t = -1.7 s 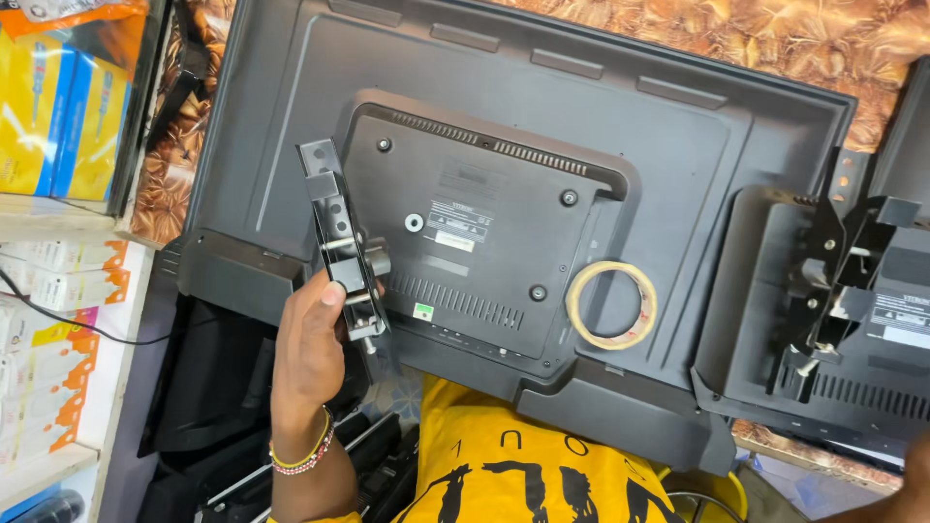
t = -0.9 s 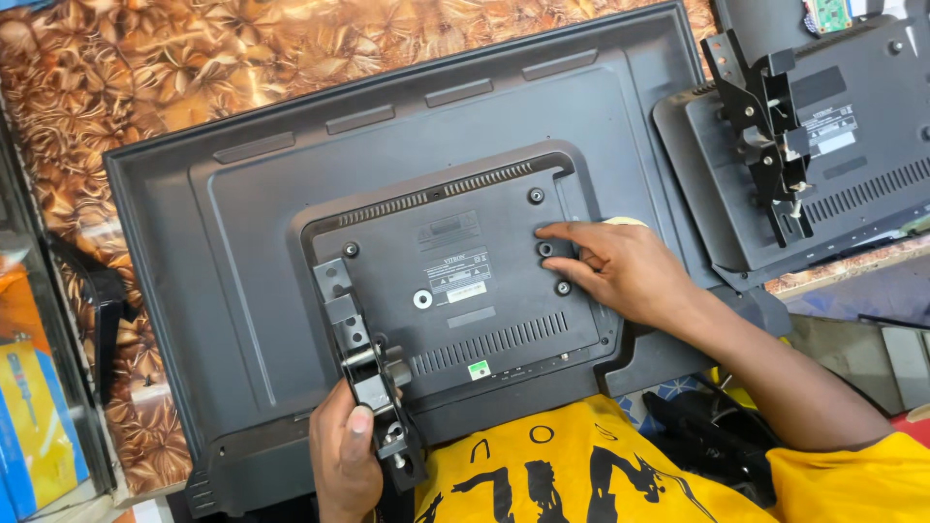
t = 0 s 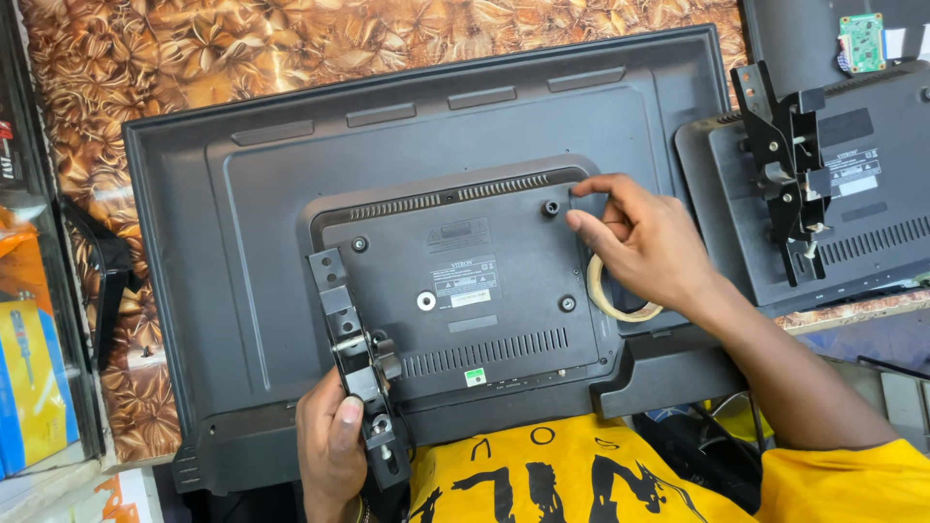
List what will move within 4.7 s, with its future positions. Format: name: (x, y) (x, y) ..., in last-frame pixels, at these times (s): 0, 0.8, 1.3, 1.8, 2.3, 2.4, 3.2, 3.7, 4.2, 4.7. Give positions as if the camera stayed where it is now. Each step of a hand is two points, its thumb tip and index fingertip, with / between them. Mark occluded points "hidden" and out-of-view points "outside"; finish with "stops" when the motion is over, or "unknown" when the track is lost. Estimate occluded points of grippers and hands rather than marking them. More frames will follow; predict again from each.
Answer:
black metal TV mount bracket: (357, 363) (355, 337) (344, 347) stops
black spacer with silver washer top: (426, 301) (426, 301) (422, 302) (522, 275) (523, 280) (523, 280) (556, 278) (567, 306) hidden hidden
left hand: (350, 397)/(387, 396) (353, 369)/(342, 390) (326, 381)/(333, 395) (383, 437)/(405, 443) (487, 369)/(524, 319) (495, 383)/(528, 318) (442, 452)/(479, 451) (343, 460)/(372, 483) (278, 378)/(293, 368) (334, 352)/(327, 367)
right hand: (569, 226)/(575, 202) (507, 337)/(471, 326) (428, 324)/(411, 295) (524, 294)/(520, 261) (539, 372)/(531, 344) (527, 383)/(510, 364) (554, 298)/(552, 267) (564, 321)/(562, 291) (509, 319)/(482, 304) (483, 355)/(467, 340)

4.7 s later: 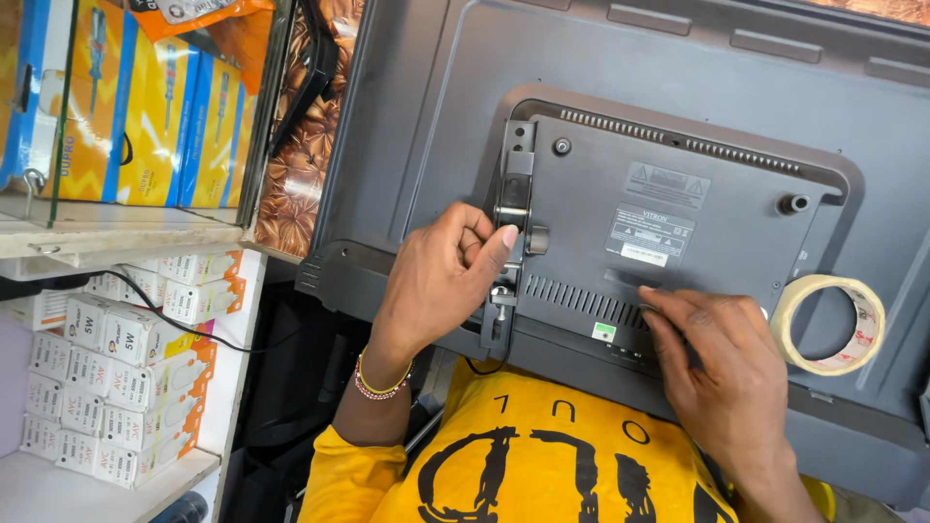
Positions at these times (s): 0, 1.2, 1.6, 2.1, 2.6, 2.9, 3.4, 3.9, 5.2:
black metal TV mount bracket: (513, 232) (671, 246) stops
small silver washer: hidden (694, 313) (694, 313) (694, 313) (725, 332) (746, 344) (781, 366) (777, 368) (809, 253)
small silver washer: hidden (626, 312) (655, 356) (596, 335) hidden hidden hidden (623, 318) hidden
short silver bolt: hidden (630, 291) (655, 334) (794, 348) (780, 333) (798, 349) (778, 366) (774, 360) (804, 246)
short silver bolt: hidden (623, 296) (660, 346) (606, 323) hidden hidden hidden (635, 303) hidden
left hand: (516, 236)/(488, 248) (608, 262)/(662, 254) (629, 272)/(718, 279) (607, 301)/(645, 305) (656, 327)/(681, 311) (644, 330)/(660, 334) (784, 358)/(773, 349) (628, 255)/(692, 260) (691, 301)/(636, 211)
right hand: (651, 315)/(645, 292) (731, 341)/(728, 330) (681, 347)/(662, 316) (809, 360)/(798, 365) (785, 343)/(797, 336) (801, 354)/(820, 354) (765, 379)/(781, 372) (762, 364)/(783, 344) (817, 257)/(816, 242)

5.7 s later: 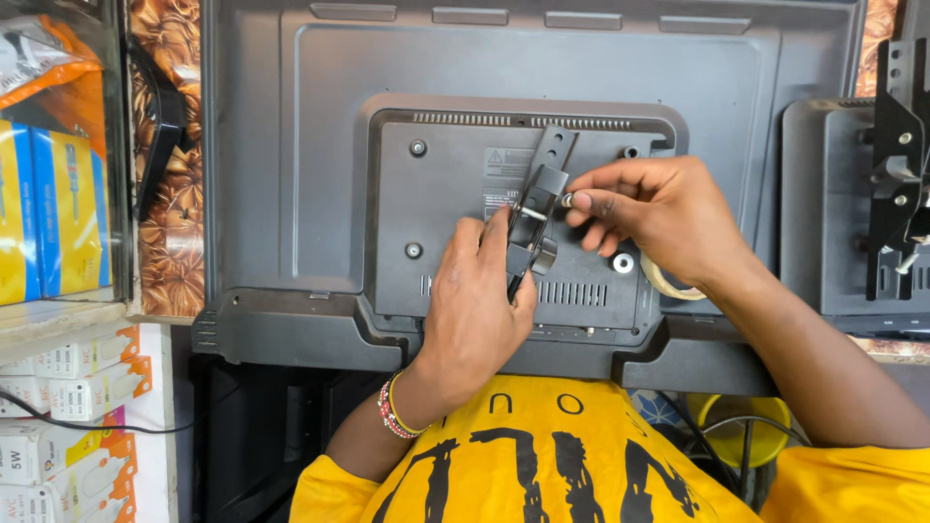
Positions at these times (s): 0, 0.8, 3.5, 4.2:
black metal TV mount bracket: (533, 221) (603, 247) (649, 215) (615, 201)
left hand: (526, 278)/(503, 207) (562, 303)/(564, 228) (651, 225)/(597, 251) (646, 221)/(584, 245)
right hand: (580, 199)/(571, 194) (656, 214)/(610, 210) outside (730, 130)/(697, 171)

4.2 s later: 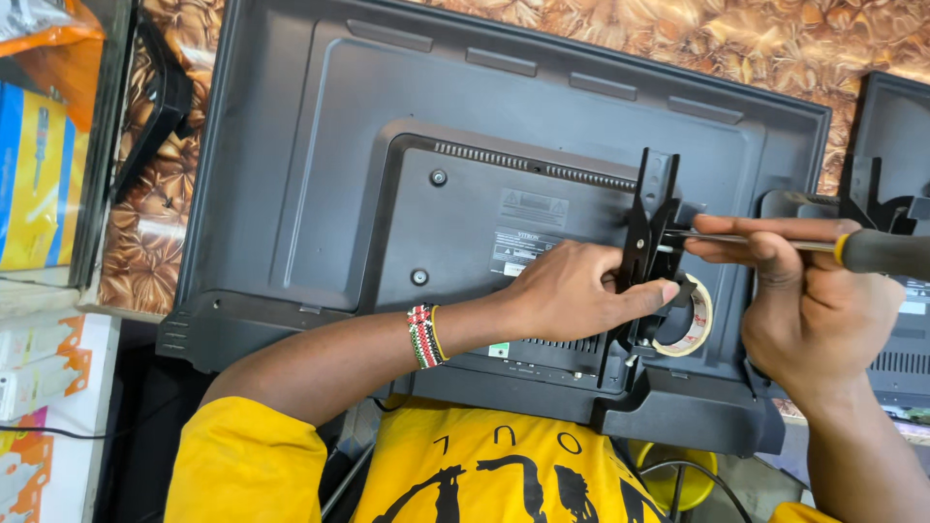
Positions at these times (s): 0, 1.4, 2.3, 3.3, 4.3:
black metal TV mount bracket: (645, 264) (634, 253) (666, 263) (636, 250) (667, 262)
black and yellow screwdriver: (846, 250) (783, 229) (811, 256) (810, 216) (774, 187)
left hand: (671, 287)/(604, 299) (655, 290)/(616, 296) (680, 284)/(637, 291) (667, 259)/(616, 286) (669, 265)/(590, 292)
right hand: (765, 221)/(722, 249) (791, 217)/(751, 214) (724, 253)/(741, 228) (737, 201)/(728, 211) (705, 204)/(699, 197)

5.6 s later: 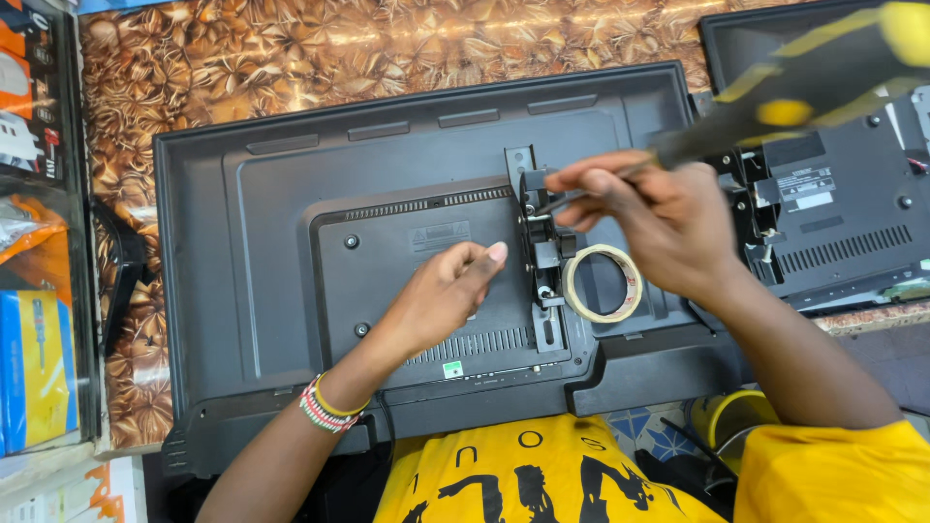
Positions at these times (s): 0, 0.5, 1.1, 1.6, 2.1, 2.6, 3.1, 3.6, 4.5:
small silver washer: hidden hidden hidden hidden hidden (495, 341) (504, 343) (513, 344) (517, 359)
short silver bolt: hidden hidden (495, 345) (503, 351) (510, 356) (516, 361) (514, 356) (521, 359) (528, 370)
black and yellow screwdriver: (683, 148) (672, 385) (553, 331) (524, 385) (514, 379) (576, 338) (560, 335) (567, 337) (573, 343)
left hand: (503, 251)/(495, 287) (465, 332)/(489, 301) (481, 331)/(507, 304) (476, 361)/(505, 328) (480, 358)/(507, 340) (495, 341)/(516, 330) (498, 348)/(519, 322) (502, 348)/(516, 332) (509, 361)/(526, 343)
right hand: (584, 182)/(561, 186) (586, 372)/(560, 363) (536, 370)/(545, 380) (503, 383)/(524, 385) (500, 379)/(513, 364) (518, 367)/(535, 352) (512, 369)/(535, 365) (518, 374)/(536, 361) (528, 381)/(540, 370)

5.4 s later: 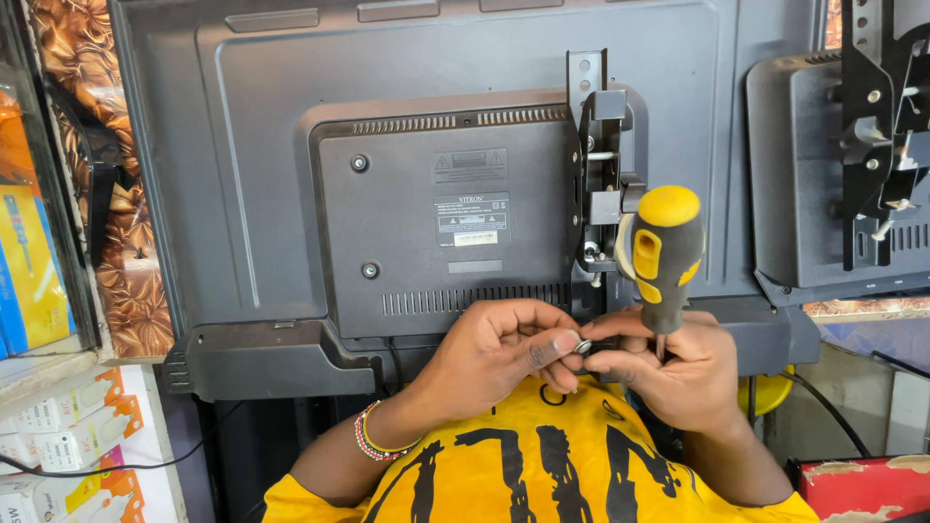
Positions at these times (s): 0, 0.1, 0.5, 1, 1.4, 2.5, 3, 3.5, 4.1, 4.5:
black metal TV mount bracket: (599, 182) (599, 182) (605, 197) (601, 191) (598, 197) (591, 186) (590, 191) (595, 190) (589, 198) (592, 180)
small silver washer: (581, 346) (587, 348) (621, 249) (644, 242) (664, 236) (622, 254) (622, 269) (578, 268) (603, 250) (603, 298)
short silver bolt: (586, 346) (590, 347) (618, 244) (639, 237) (656, 231) (619, 249) (618, 261) (574, 263) (597, 244) (598, 292)
black and yellow screwdriver: (663, 312) (671, 312) (679, 199) (620, 221) (742, 186) (690, 225) (682, 242) (580, 230) (625, 205) (634, 267)
left hand: (574, 340)/(585, 345) (580, 340)/(587, 342) (587, 305)/(570, 270) (584, 309)/(556, 224) (582, 289)/(571, 235) (571, 271)/(590, 240) (568, 272)/(599, 251) (569, 276)/(594, 262) (568, 276)/(597, 256) (569, 273)/(596, 253)
right hand: (583, 358)/(591, 335) (595, 352)/(601, 335) (637, 256)/(651, 260) (622, 258)/(622, 254) (669, 240)/(664, 233) (636, 255)/(636, 252) (646, 269)/(645, 246) (617, 276)/(633, 263) (626, 257)/(629, 242) (617, 301)/(617, 288)

